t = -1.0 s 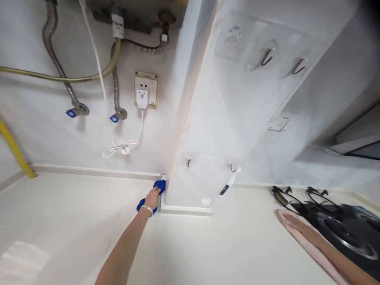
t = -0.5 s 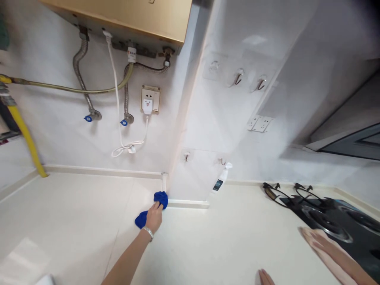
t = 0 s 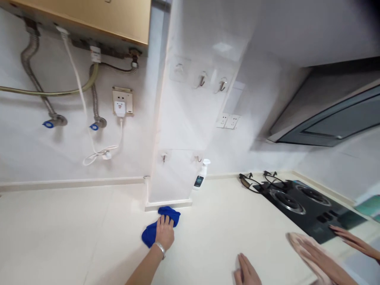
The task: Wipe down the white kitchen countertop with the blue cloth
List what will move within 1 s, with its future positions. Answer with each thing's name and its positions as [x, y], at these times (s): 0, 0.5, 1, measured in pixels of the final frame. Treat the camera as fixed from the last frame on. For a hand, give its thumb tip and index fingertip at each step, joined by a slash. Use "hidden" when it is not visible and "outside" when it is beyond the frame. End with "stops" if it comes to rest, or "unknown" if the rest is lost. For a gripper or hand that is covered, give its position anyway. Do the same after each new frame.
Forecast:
blue cloth: [160, 226] [186, 216] [186, 207]
left hand: [170, 230]/[173, 222] [193, 223]/[197, 217] [187, 213]/[193, 211]

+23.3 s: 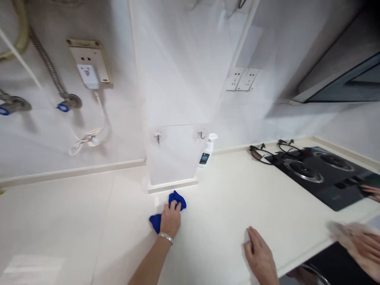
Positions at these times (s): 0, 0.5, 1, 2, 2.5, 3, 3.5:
blue cloth: [168, 211] [177, 197] [224, 226] [154, 205] [171, 189] [190, 183] [177, 193]
left hand: [175, 212]/[180, 203] [187, 196]/[190, 187] [233, 232]/[242, 228] [156, 198]/[154, 188] [179, 185]/[180, 178] [200, 180]/[202, 174] [184, 194]/[190, 188]

